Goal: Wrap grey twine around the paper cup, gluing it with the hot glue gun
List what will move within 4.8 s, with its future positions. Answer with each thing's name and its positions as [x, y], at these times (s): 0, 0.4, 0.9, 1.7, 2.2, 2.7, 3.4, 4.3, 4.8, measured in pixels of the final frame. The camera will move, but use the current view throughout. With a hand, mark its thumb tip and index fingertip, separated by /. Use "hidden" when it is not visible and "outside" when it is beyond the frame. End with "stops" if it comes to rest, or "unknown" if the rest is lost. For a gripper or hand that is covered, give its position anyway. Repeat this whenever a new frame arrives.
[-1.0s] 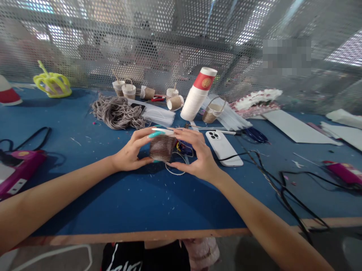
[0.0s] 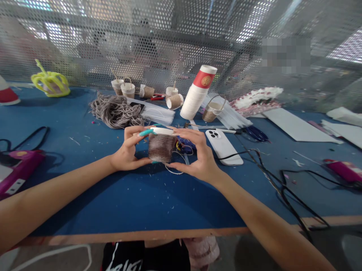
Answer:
paper cup wrapped in grey twine: [162, 146] [161, 146] [161, 146] [161, 145] [160, 144] [161, 145] [163, 147] [160, 153] [160, 153]
left hand: [151, 161]/[139, 136] [150, 161]/[137, 135] [151, 162]/[137, 134] [149, 162]/[135, 135] [151, 162]/[135, 134] [155, 160]/[141, 138] [156, 163]/[149, 131] [155, 168]/[150, 133] [155, 168]/[148, 133]
right hand: [169, 162]/[176, 136] [169, 162]/[177, 138] [169, 163]/[178, 138] [168, 164]/[182, 135] [168, 163]/[184, 135] [170, 163]/[175, 137] [170, 163]/[176, 132] [167, 166]/[170, 145] [167, 166]/[170, 148]

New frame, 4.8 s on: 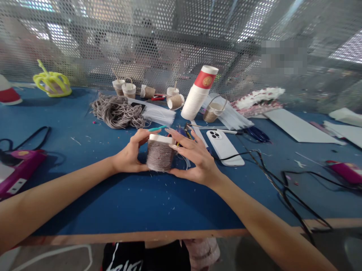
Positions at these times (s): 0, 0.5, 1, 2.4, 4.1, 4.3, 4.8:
left hand: [156, 169]/[150, 133] [158, 170]/[150, 133] [157, 160]/[152, 129] [156, 159]/[152, 156] [155, 162]/[154, 159] [155, 158]/[157, 162] [156, 158]/[158, 159]
right hand: [168, 167]/[171, 149] [167, 171]/[182, 140] [172, 162]/[171, 150] [171, 162]/[178, 145] stops

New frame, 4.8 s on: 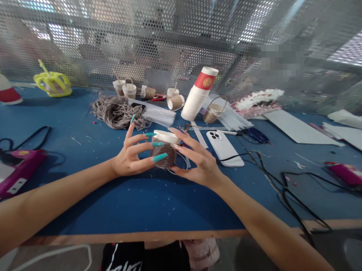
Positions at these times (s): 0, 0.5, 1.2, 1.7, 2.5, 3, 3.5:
paper cup wrapped in grey twine: [165, 150] [166, 149] [167, 148] [166, 149] [166, 149] [161, 142] [157, 139]
left hand: [156, 158]/[159, 160] [155, 159]/[162, 159] [158, 158]/[150, 141] [154, 159]/[151, 148] [154, 158]/[152, 159] [153, 150]/[157, 128] [153, 153]/[149, 125]
right hand: [171, 163]/[176, 146] [170, 164]/[177, 146] [173, 161]/[175, 149] [173, 164]/[169, 152] [174, 163]/[171, 150] [179, 161]/[188, 126] [191, 151]/[190, 145]

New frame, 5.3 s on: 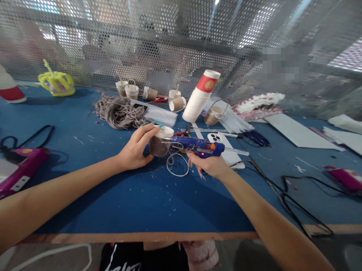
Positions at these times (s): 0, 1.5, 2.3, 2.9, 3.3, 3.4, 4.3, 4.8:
paper cup wrapped in grey twine: [161, 142] [162, 140] [160, 139] [159, 138] [159, 138] [159, 138] [158, 135] [158, 138]
blue hot glue gun: [199, 147] [205, 145] [210, 143] [211, 142] [211, 142] [211, 142] [196, 138] [189, 143]
left hand: [150, 149]/[161, 127] [155, 148]/[156, 127] [156, 148]/[153, 126] [156, 149]/[150, 126] [156, 149]/[150, 126] [156, 150]/[149, 126] [154, 147]/[147, 122] [157, 154]/[143, 121]
right hand: [186, 154]/[194, 164] [189, 153]/[204, 168] [194, 151]/[206, 164] [195, 151]/[205, 163] [196, 150]/[206, 163] [197, 150]/[205, 163] [186, 142]/[201, 135] [177, 160]/[183, 129]

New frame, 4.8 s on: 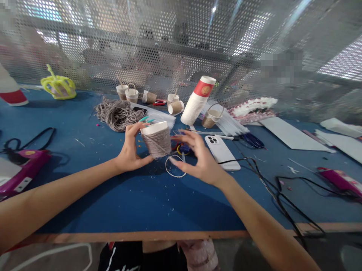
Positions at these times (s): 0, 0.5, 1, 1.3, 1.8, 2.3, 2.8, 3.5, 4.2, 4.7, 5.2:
paper cup wrapped in grey twine: [157, 140] [160, 145] [164, 149] [164, 150] [165, 152] [165, 155] [165, 153] [165, 154] [155, 136] [146, 130] [136, 122]
blue hot glue gun: [184, 148] [184, 148] [184, 148] [184, 148] [184, 148] [184, 148] [184, 148] [184, 148] [184, 148] [190, 146] [202, 138]
left hand: [156, 156]/[144, 124] [154, 155]/[155, 131] [154, 158]/[159, 134] [153, 158]/[163, 141] [154, 160]/[162, 141] [156, 164]/[165, 145] [152, 160]/[167, 142] [151, 160]/[167, 147] [151, 150]/[149, 123] [146, 143]/[141, 120] [142, 134]/[124, 114]
right hand: [176, 162]/[182, 132] [207, 140]/[208, 130] [196, 137]/[196, 134] [191, 138]/[192, 136] [187, 139]/[189, 137] [182, 142]/[185, 138] [180, 150]/[172, 135] [178, 150]/[170, 134] [187, 142]/[189, 134] [190, 154]/[191, 140] [200, 147]/[198, 135]

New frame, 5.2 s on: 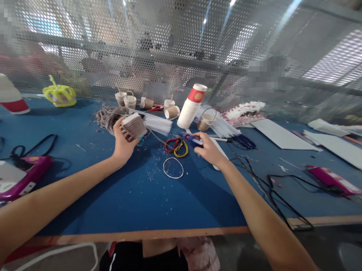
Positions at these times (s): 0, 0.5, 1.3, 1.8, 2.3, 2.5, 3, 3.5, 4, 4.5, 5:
paper cup wrapped in grey twine: [134, 126] [114, 121] [136, 123] [143, 128] [151, 137] [151, 140] [154, 143] [165, 136] [164, 144] [159, 151] [156, 145]
blue hot glue gun: [196, 141] [212, 135] [189, 143] [188, 149] [185, 152] [183, 152] [193, 156] stops
left hand: [140, 139]/[123, 120] [127, 125]/[101, 122] [143, 138]/[122, 117] [144, 142]/[130, 119] [151, 152]/[138, 125] [151, 153]/[140, 125] [153, 154]/[147, 126] [148, 145]/[141, 121] [155, 162]/[150, 129] [154, 158]/[158, 139] [156, 158]/[149, 128]
right hand: [195, 148]/[192, 138] [210, 140]/[212, 141] [189, 149]/[194, 127] [189, 158]/[189, 133] [184, 159]/[178, 134] [180, 159]/[177, 134] [160, 154]/[163, 124] [166, 149]/[174, 123] [165, 156]/[169, 129] [161, 162]/[164, 136] [164, 159]/[168, 134]

